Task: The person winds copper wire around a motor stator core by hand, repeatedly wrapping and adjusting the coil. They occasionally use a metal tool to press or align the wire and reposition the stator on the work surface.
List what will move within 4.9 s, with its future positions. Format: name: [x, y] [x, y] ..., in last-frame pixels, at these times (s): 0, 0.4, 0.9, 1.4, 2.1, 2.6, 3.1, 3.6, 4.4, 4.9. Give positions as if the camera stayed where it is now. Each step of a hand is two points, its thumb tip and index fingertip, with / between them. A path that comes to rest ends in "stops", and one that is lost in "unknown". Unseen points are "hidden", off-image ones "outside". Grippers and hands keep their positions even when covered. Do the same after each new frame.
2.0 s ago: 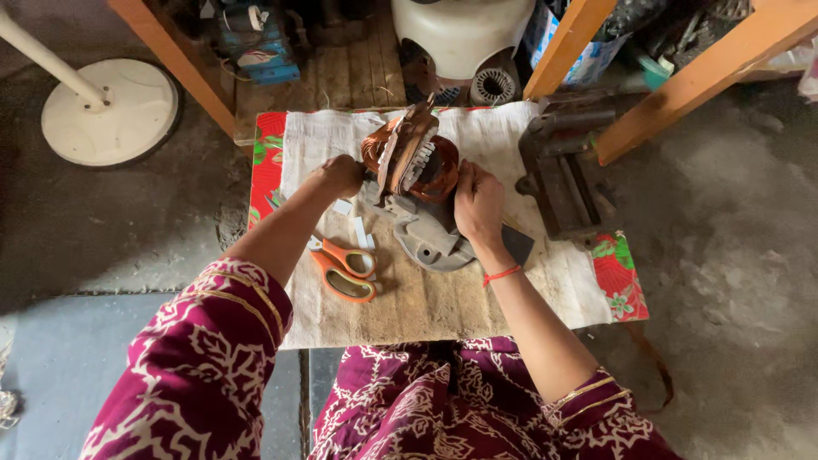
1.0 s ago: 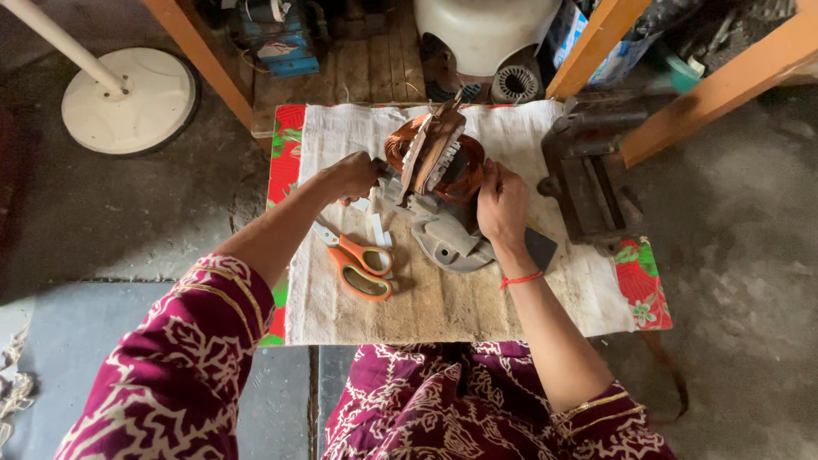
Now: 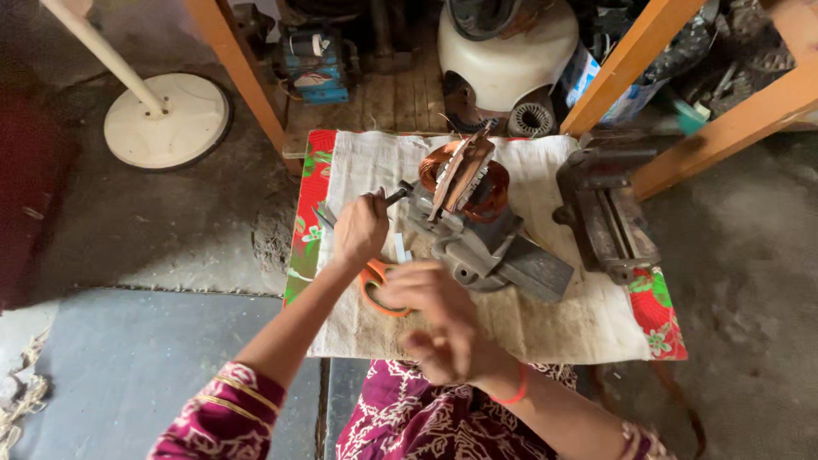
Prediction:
gray metal bench vise: [481, 248] [488, 247] [483, 241] [475, 234] [475, 234] [475, 234] [472, 238] [469, 234] stops
left hand: [384, 198]/[373, 203] [366, 205]/[367, 214] [373, 205]/[364, 193] [317, 229]/[326, 230] [326, 228]/[331, 227] [328, 227]/[332, 228] [344, 187]/[385, 205] [348, 162]/[376, 189] [320, 177]/[356, 193] [328, 161]/[358, 191]
right hand: [420, 327]/[399, 287] [357, 96]/[321, 49] [328, 135]/[325, 93] [308, 130]/[304, 92] [298, 189]/[314, 150] [286, 174]/[297, 120] [522, 200]/[523, 213] [511, 207]/[516, 226] [510, 213]/[516, 229] [505, 220]/[516, 238]

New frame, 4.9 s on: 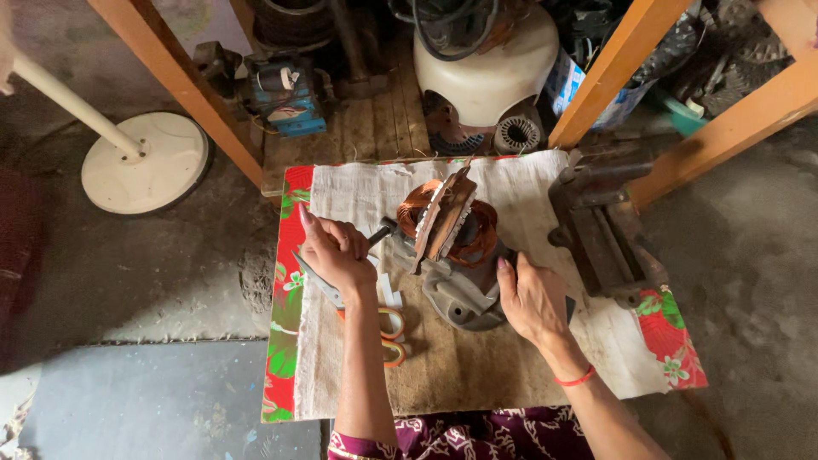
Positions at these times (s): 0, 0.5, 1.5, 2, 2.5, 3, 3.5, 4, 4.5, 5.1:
motor stator with copper coils: [446, 220] [446, 220] [446, 220] [446, 220] [446, 220] [446, 220] [446, 220] [446, 220] [455, 266] [457, 261]
gray metal bench vise: [461, 281] [465, 297] [465, 297] [470, 308] [468, 307] [465, 301] [462, 296] [491, 327] stops
left hand: [300, 220]/[337, 246] [304, 264]/[339, 290] [313, 281]/[350, 290] [341, 201]/[372, 230] [364, 169]/[381, 207] [359, 166]/[382, 211] [380, 139]/[393, 185] [342, 230]/[346, 237] [432, 329]/[424, 309] [429, 319]/[426, 312]
right hand: [500, 259]/[514, 274] [507, 264]/[516, 277] [464, 308]/[504, 249] [461, 315]/[491, 253] [459, 326]/[491, 249] [456, 318]/[494, 256] [455, 319]/[492, 251] [485, 317]/[507, 199] [438, 325]/[440, 205] [442, 303]/[437, 198]

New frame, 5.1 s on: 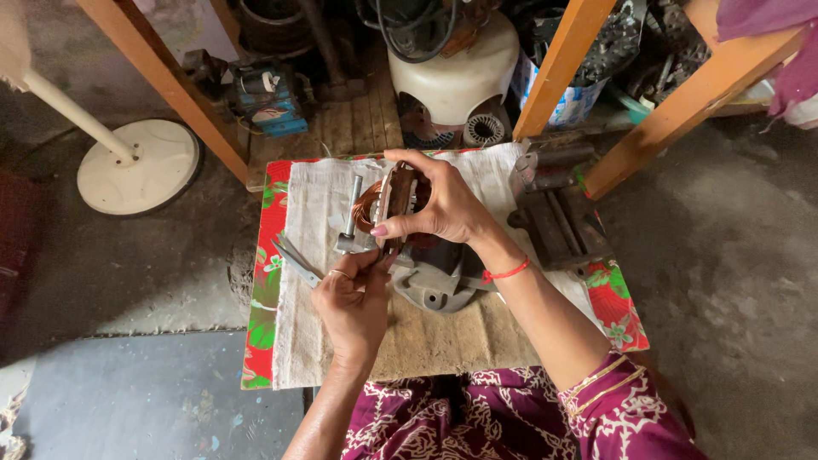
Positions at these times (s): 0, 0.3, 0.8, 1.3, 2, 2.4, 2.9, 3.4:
motor stator with copper coils: [395, 204] [390, 175] [388, 188] [390, 195] [384, 202] [385, 205] [395, 200] [396, 191]
left hand: [381, 264]/[378, 258] [377, 239]/[371, 235] [379, 267]/[378, 248] [385, 271]/[378, 254] [333, 220]/[323, 203] [340, 208]/[346, 235] [363, 183]/[376, 190] [357, 147]/[376, 163]
right hand: [380, 236]/[383, 159] [376, 209]/[380, 123] [380, 237]/[366, 146] [385, 249]/[365, 163] [391, 246]/[361, 167] [393, 251]/[365, 169] [395, 246]/[372, 158] [397, 247]/[384, 150]

